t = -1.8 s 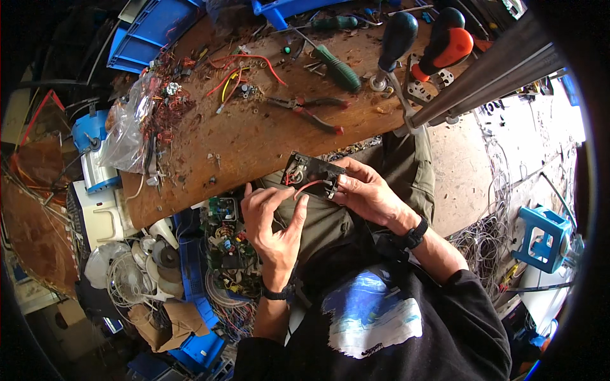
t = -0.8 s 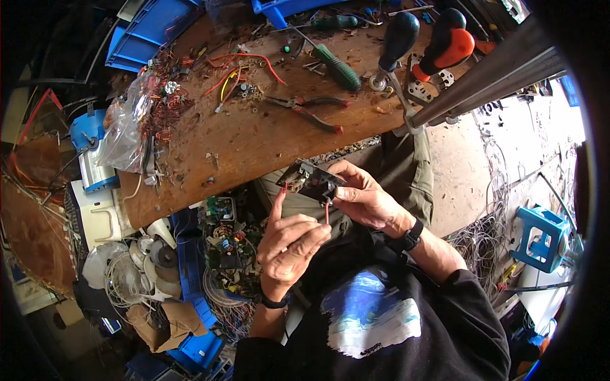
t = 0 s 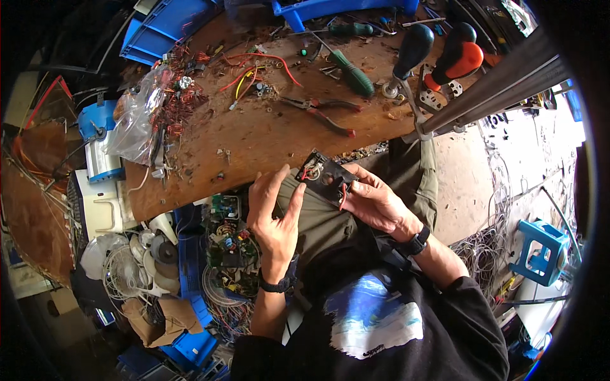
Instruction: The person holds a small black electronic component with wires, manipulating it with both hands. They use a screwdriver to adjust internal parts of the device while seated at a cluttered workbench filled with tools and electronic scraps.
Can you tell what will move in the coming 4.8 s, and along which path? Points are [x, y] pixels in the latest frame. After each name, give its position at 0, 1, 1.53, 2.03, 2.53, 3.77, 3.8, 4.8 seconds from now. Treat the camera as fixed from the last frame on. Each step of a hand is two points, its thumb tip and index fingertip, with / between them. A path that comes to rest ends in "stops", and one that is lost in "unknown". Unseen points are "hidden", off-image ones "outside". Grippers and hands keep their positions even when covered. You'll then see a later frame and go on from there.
small black electronic component with red wires: [326, 178] [329, 188] [328, 190] [328, 191] [329, 191] [324, 201] [322, 200] [329, 188]
left hand: [298, 187]/[287, 170] [301, 186]/[301, 174] [298, 186]/[299, 176] [295, 193]/[298, 184] [296, 193]/[296, 181] [315, 198]/[303, 183] [317, 199]/[305, 183] [335, 196]/[321, 179]
right hand: [356, 182]/[341, 170] [358, 179]/[341, 177] [356, 187]/[343, 181] [356, 197]/[344, 183] [351, 204]/[342, 184] [336, 226]/[327, 191] [334, 222]/[327, 189] [345, 198]/[330, 178]

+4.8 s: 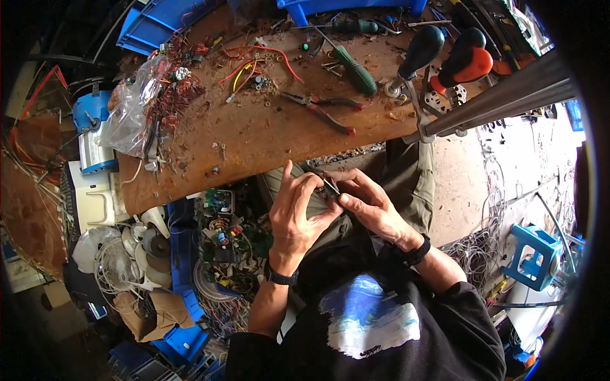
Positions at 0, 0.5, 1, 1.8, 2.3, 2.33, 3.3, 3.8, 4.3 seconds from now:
small black electronic component with red wires: [327, 187] [324, 185] [326, 186] [341, 178] [337, 180] [337, 180] [332, 177] [342, 188] [340, 186]
left hand: [332, 194]/[319, 177] [334, 193]/[318, 174] [336, 192]/[318, 175] [340, 190]/[336, 171] [336, 189]/[333, 172] [336, 189]/[332, 172] [333, 187]/[328, 170] [345, 199]/[340, 186] [332, 184]/[322, 167]
right hand: [343, 197]/[328, 176] [342, 196]/[328, 177] [342, 199]/[330, 178] [353, 185]/[341, 165] [350, 184]/[337, 165] [349, 185]/[337, 166] [346, 179]/[333, 164] [365, 182]/[342, 173] [354, 176]/[327, 166]

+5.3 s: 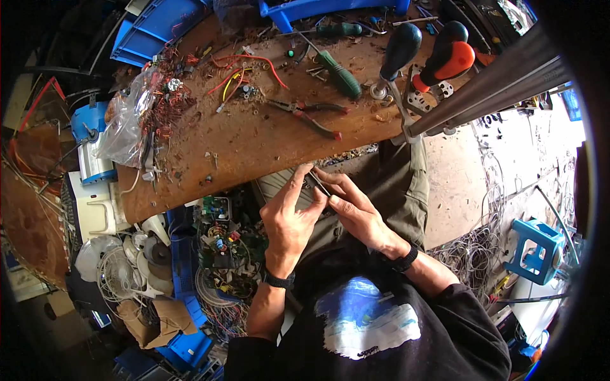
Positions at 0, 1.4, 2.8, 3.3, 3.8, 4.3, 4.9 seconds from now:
small black electronic component with red wires: [317, 184] [320, 194] [310, 181] [275, 184] [280, 166] [268, 150] [268, 150]
left hand: [314, 186]/[307, 163] [320, 193]/[309, 170] [291, 185]/[281, 162] [295, 205]/[253, 172] [292, 183]/[262, 149] [284, 163]/[255, 132] [281, 161]/[253, 132]
right hand: [334, 196]/[316, 173] [333, 208]/[320, 181] [336, 167]/[311, 166] [301, 176]/[278, 165] [314, 174]/[308, 146] [346, 111]/[346, 89] [349, 33]/[349, 16]

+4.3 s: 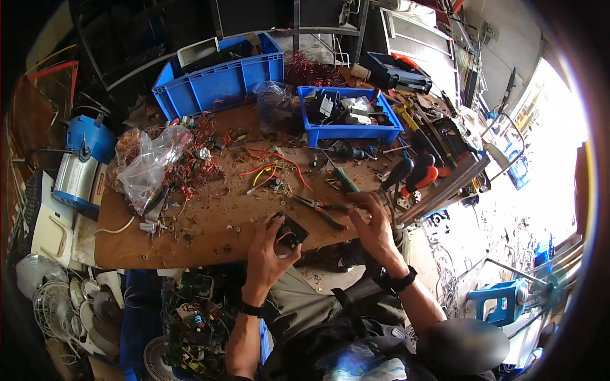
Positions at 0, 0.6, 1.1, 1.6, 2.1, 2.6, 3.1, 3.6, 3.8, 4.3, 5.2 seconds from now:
small teal-handled screwdriver: [340, 151] [338, 150] [342, 150] [328, 239] [324, 243] [323, 245] [323, 242] [318, 234] [317, 229] [321, 241] [320, 238]
right hand: [353, 210]/[354, 195] [348, 155]/[350, 142] [348, 162]/[353, 151] [335, 249]/[330, 233] [329, 251]/[321, 236] [328, 254]/[319, 239] [328, 252]/[321, 238] [326, 243]/[319, 232] [326, 237]/[321, 229] [327, 248]/[320, 236] [327, 249]/[317, 235]

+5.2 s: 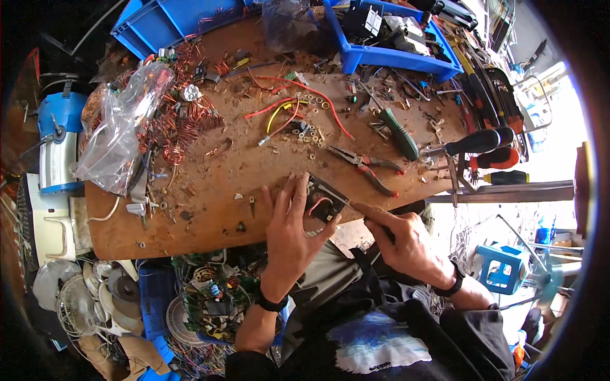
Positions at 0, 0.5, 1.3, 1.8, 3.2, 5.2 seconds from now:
small black electronic component with red wires: [324, 199] [322, 196] [322, 198] [315, 196] [386, 238] [384, 244]
small teal-handled screwdriver: [370, 218] [370, 205] [366, 214] [386, 185] [365, 128] [365, 128]
left hand: [335, 217]/[304, 171] [332, 213]/[301, 169] [335, 215]/[301, 170] [326, 211]/[298, 170] [372, 248]/[381, 232] [377, 242]/[371, 225]
right hand: [373, 226]/[361, 205] [373, 212]/[362, 195] [371, 223]/[358, 204] [389, 193]/[386, 171] [407, 250]/[379, 218] [383, 221]/[381, 250]

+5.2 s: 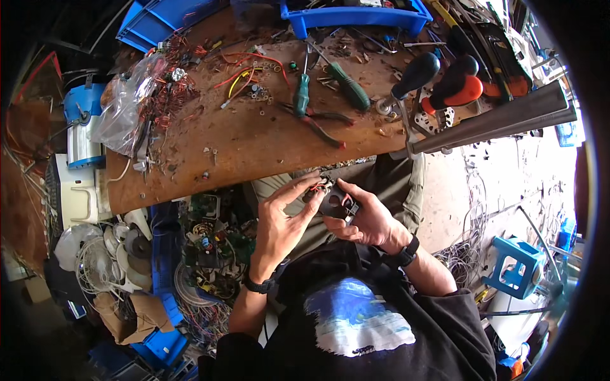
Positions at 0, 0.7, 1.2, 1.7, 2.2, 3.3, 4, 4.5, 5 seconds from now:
small black electronic component with red wires: [336, 200] [332, 201] [335, 199] [337, 201] [324, 189] [338, 202] [351, 202] [355, 205] [360, 203]
left hand: [322, 194]/[319, 176] [314, 202]/[310, 184] [323, 201]/[318, 179] [325, 200]/[325, 180] [315, 199]/[310, 175] [333, 208]/[323, 195] [336, 217]/[337, 206] [338, 218]/[340, 205] [343, 216]/[339, 201]
right hand: [343, 178]/[333, 206] [342, 179]/[320, 199] [344, 183]/[321, 185] [346, 191]/[322, 184] [333, 206]/[320, 171] [350, 178]/[321, 186] [366, 176]/[335, 192] [350, 175]/[343, 192] [353, 175]/[344, 188]

